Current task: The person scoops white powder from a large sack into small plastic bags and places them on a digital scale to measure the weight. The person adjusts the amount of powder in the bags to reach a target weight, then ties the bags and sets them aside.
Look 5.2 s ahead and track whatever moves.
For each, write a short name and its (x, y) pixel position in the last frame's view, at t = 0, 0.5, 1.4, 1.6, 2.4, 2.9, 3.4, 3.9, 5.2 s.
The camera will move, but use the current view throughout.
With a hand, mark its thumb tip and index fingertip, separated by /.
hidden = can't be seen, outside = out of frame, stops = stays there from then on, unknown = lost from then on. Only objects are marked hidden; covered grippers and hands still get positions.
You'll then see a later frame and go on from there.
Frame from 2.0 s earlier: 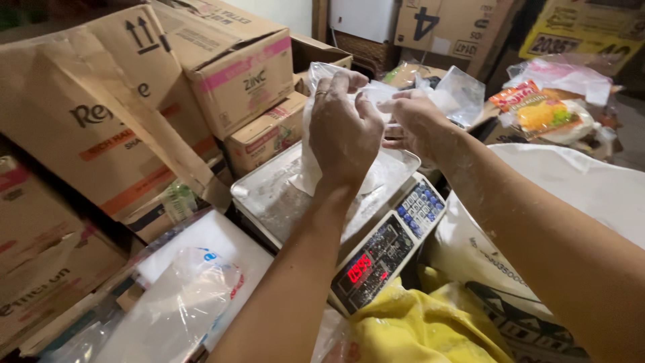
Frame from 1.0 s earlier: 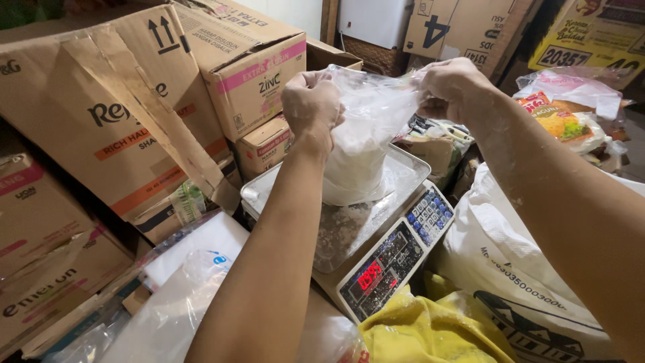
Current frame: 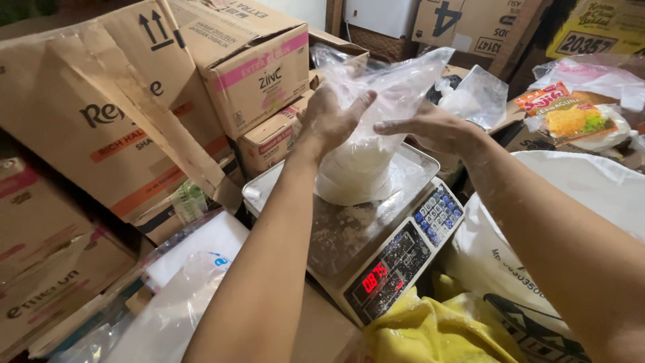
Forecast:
clear plastic bag of white powder: (361, 146) (358, 148) (358, 158) (362, 158) (355, 159) (362, 165) (368, 172) (345, 155) (371, 158)
left hand: (374, 97)/(353, 84) (385, 78)/(365, 48) (379, 103)/(374, 102) (373, 91)/(380, 101) (401, 92)/(355, 19) (373, 101)/(368, 89) (384, 94)/(380, 113) (382, 114)/(374, 135) (381, 119)/(391, 135)
right hand: (377, 132)/(388, 118) (363, 102)/(352, 95) (358, 76)/(365, 85) (373, 100)/(370, 61) (363, 103)/(350, 97) (368, 76)/(368, 105) (393, 56)/(381, 79) (384, 116)/(377, 120) (426, 49)/(428, 49)

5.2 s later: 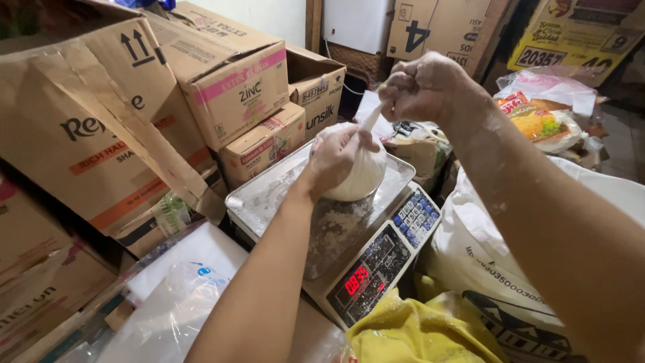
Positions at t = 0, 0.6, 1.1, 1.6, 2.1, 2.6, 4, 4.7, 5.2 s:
clear plastic bag of white powder: (354, 166) (354, 169) (356, 175) (358, 177) (358, 177) (357, 183) (400, 162) (353, 167) (368, 173)
left hand: (361, 130)/(372, 145) (361, 131)/(365, 143) (358, 180)/(363, 158) (356, 179)/(362, 165) (350, 175)/(363, 164) (366, 175)/(377, 171) (350, 121)/(347, 126) (362, 134)/(363, 127) (368, 130)/(366, 129)
right hand: (400, 67)/(402, 66) (376, 130)/(362, 120) (387, 164)/(384, 166) (394, 168)/(390, 168) (395, 166)/(391, 166) (406, 163)/(392, 164) (343, 145)/(331, 151) (371, 121)/(359, 131) (377, 126)/(368, 131)

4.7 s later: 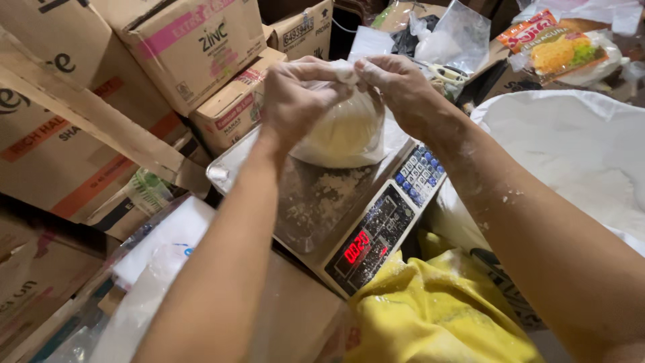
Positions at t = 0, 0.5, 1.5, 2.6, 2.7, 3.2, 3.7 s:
clear plastic bag of white powder: (343, 123) (361, 130) (343, 136) (346, 129) (345, 130) (337, 133) (340, 132)
left hand: (350, 81)/(351, 71) (358, 74)/(355, 73) (319, 70)/(305, 51) (343, 78)/(345, 72) (342, 77)/(345, 75) (326, 53)/(332, 60) (333, 52)/(339, 54)
right hand: (362, 62)/(348, 77) (369, 68)/(359, 76) (340, 70)/(370, 54) (364, 80)/(391, 33) (359, 78)/(388, 22) (348, 77)/(346, 68) (349, 73)/(346, 76)

